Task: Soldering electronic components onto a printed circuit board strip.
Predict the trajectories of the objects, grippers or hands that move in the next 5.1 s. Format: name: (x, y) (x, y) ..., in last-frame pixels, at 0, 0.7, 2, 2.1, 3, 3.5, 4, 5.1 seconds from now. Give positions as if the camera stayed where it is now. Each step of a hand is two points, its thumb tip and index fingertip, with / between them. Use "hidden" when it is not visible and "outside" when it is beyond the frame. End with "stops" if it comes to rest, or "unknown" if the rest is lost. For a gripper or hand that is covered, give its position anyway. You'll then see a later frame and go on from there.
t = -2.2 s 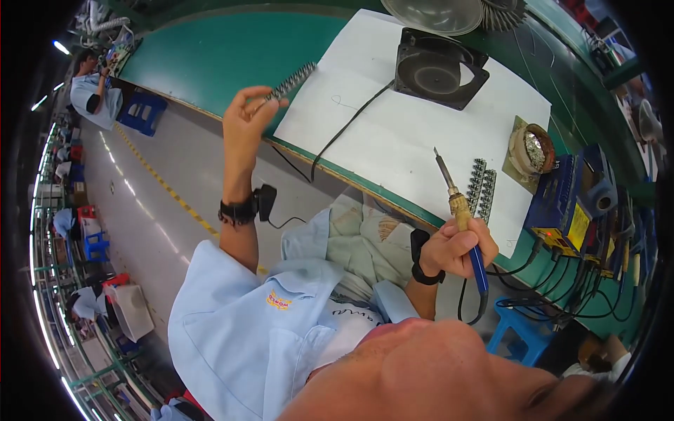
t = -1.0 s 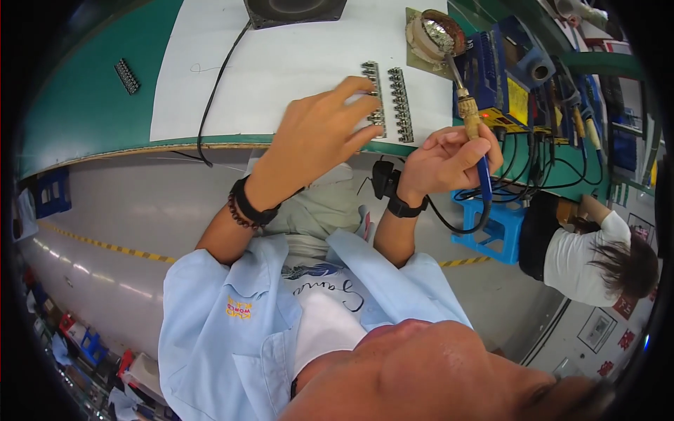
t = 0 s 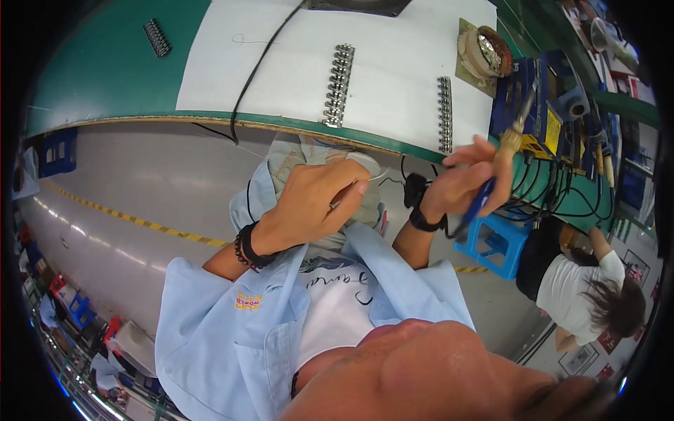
soldering iron with blue handle: (508, 149) (418, 168) (456, 141) (437, 136) (371, 158) (388, 92) (398, 94) (459, 119)
thin solder wire: (360, 183) (372, 186) (278, 126) (286, 140) (319, 189) (215, 137) (285, 86) (338, 119)
left hand: (358, 185)/(355, 185) (358, 186)/(357, 182) (290, 121)/(280, 124) (297, 135)/(290, 137) (311, 195)/(306, 187) (210, 143)/(208, 145) (277, 94)/(271, 94) (328, 121)/(323, 115)
right hand: (489, 173)/(503, 152) (387, 188)/(396, 177) (410, 149)/(419, 139) (379, 140)/(392, 128) (352, 195)/(354, 185) (345, 124)/(366, 119) (348, 117)/(363, 105) (471, 161)/(483, 127)

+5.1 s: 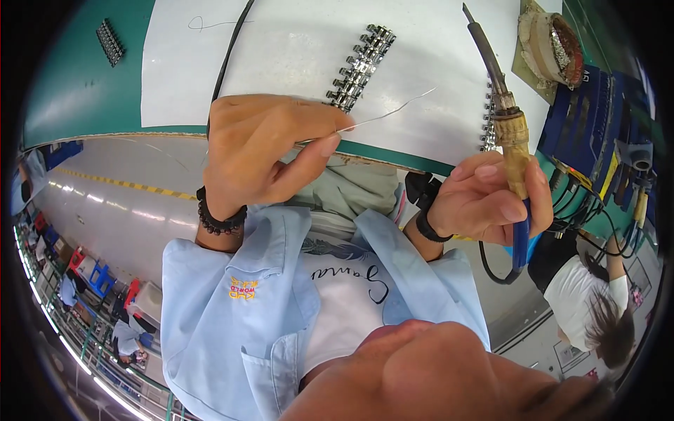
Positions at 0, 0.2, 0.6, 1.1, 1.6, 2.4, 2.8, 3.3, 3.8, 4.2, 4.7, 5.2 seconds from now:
soldering iron with blue handle: (514, 147) (512, 147) (484, 134) (469, 130) (471, 131) (471, 126) (470, 121) (467, 119) (479, 122) (475, 114) (472, 112) (485, 135)
circuit board strip with components: (359, 71) (352, 72) (344, 83) stops
thin solder wire: (345, 128) (331, 114) (284, 115) (287, 109) (290, 108) (290, 109) (289, 108) (291, 107) (287, 108) (288, 108) (291, 107) (284, 112)
left hand: (332, 130)/(323, 123) (319, 118)/(312, 116) (285, 110)/(272, 116) (286, 107)/(275, 111) (286, 108)/(275, 109) (288, 109)/(275, 110) (290, 108)/(276, 112) (289, 108)/(276, 108) (287, 109)/(276, 107) (287, 109)/(276, 110) (289, 106)/(276, 110) (284, 108)/(271, 111)
right hand: (515, 219)/(540, 162) (513, 219)/(533, 160) (486, 175)/(512, 150) (468, 154)/(501, 129) (469, 159)/(504, 133) (468, 147)/(507, 125) (464, 140)/(503, 121) (459, 138)/(497, 117) (495, 156)/(511, 119) (491, 139)/(506, 112) (489, 131)/(502, 107) (498, 159)/(519, 135)

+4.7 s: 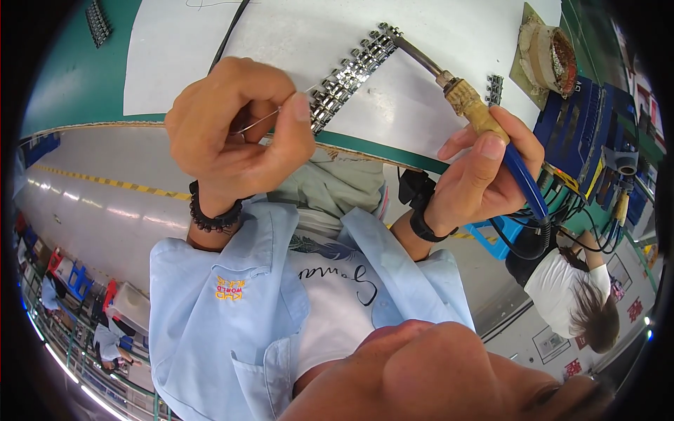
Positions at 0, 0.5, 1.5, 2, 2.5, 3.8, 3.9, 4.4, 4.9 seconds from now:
soldering iron with blue handle: (476, 114) (487, 137) (460, 128) (469, 135) (463, 128) (469, 128) (468, 127) (467, 126) (485, 140)
right hand: (493, 133)/(502, 111) (500, 160)/(517, 139) (457, 147)/(489, 123) (475, 160)/(502, 131) (469, 152)/(497, 125) (474, 151)/(503, 126) (475, 150)/(503, 127) (487, 153)/(496, 120) (500, 171)/(518, 142)

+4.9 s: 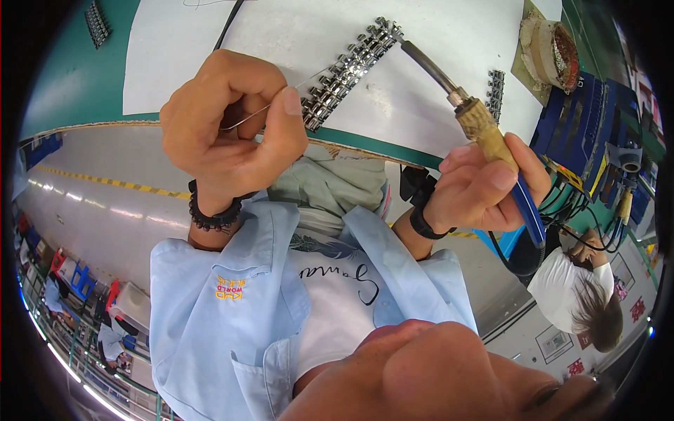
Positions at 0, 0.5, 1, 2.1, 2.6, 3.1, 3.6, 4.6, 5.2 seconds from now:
soldering iron with blue handle: (488, 136) (464, 148) (453, 133) (462, 132) (460, 126) (460, 126) (459, 144) (460, 147) (455, 136)
right hand: (502, 167)/(520, 138) (479, 185)/(506, 147) (469, 171)/(487, 131) (484, 160)/(501, 128) (478, 148)/(498, 123) (487, 153)/(501, 128) (484, 178)/(503, 141) (480, 183)/(500, 140) (479, 163)/(495, 130)

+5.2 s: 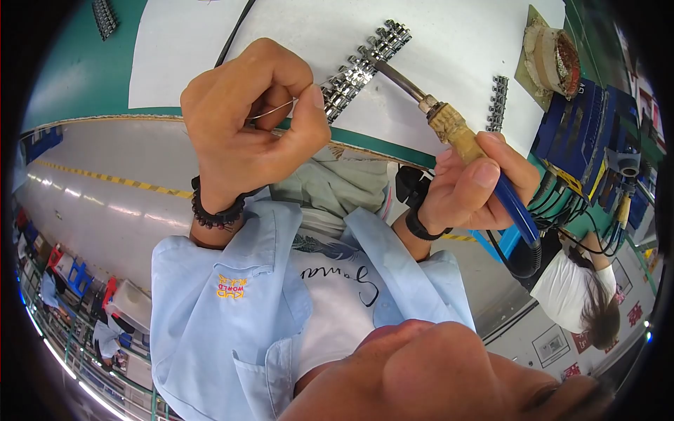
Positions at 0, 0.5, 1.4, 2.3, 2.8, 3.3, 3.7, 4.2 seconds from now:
soldering iron with blue handle: (461, 139) (457, 135) (484, 156) (472, 134) (473, 131) (477, 127) (475, 153) (463, 140)
thin solder wire: (310, 91) (309, 88) (299, 83) (333, 73) (335, 72) (330, 71) (332, 79) (335, 79)
left hand: (306, 86)/(299, 89) (305, 91)/(294, 96) (313, 81)/(306, 81) (330, 78)/(321, 80) (332, 74)/(327, 74) (322, 70)/(320, 70) (325, 83)/(320, 80) (326, 80)/(325, 78)
right hand: (484, 165)/(499, 134) (479, 156)/(495, 130) (508, 185)/(520, 160) (490, 155)/(504, 133) (497, 152)/(507, 131) (509, 157)/(505, 132) (505, 187)/(507, 156) (486, 168)/(496, 140)

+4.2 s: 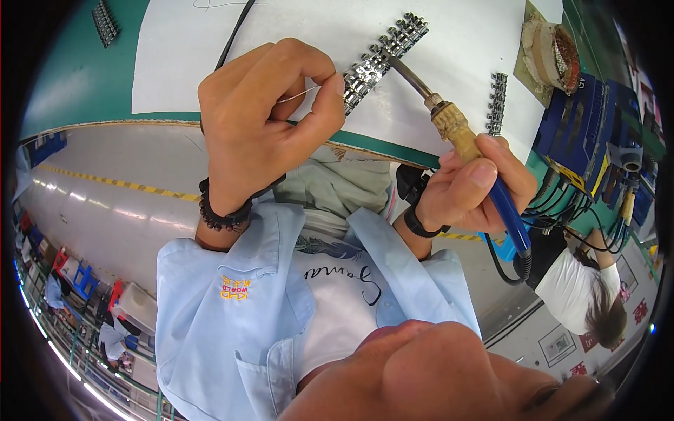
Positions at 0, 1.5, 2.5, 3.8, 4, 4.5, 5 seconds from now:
soldering iron with blue handle: (460, 137) (464, 135) (456, 151) (463, 151) (461, 147) (458, 142) (480, 142)
thin solder wire: (332, 80) (331, 78) hidden (334, 83) (334, 82) (331, 84) (323, 53)
right hand: (484, 165)/(494, 136) (494, 159)/(499, 132) (474, 183)/(491, 153) (496, 184)/(497, 147) (492, 175)/(498, 142) (487, 167)/(493, 136) (515, 172)/(509, 141)

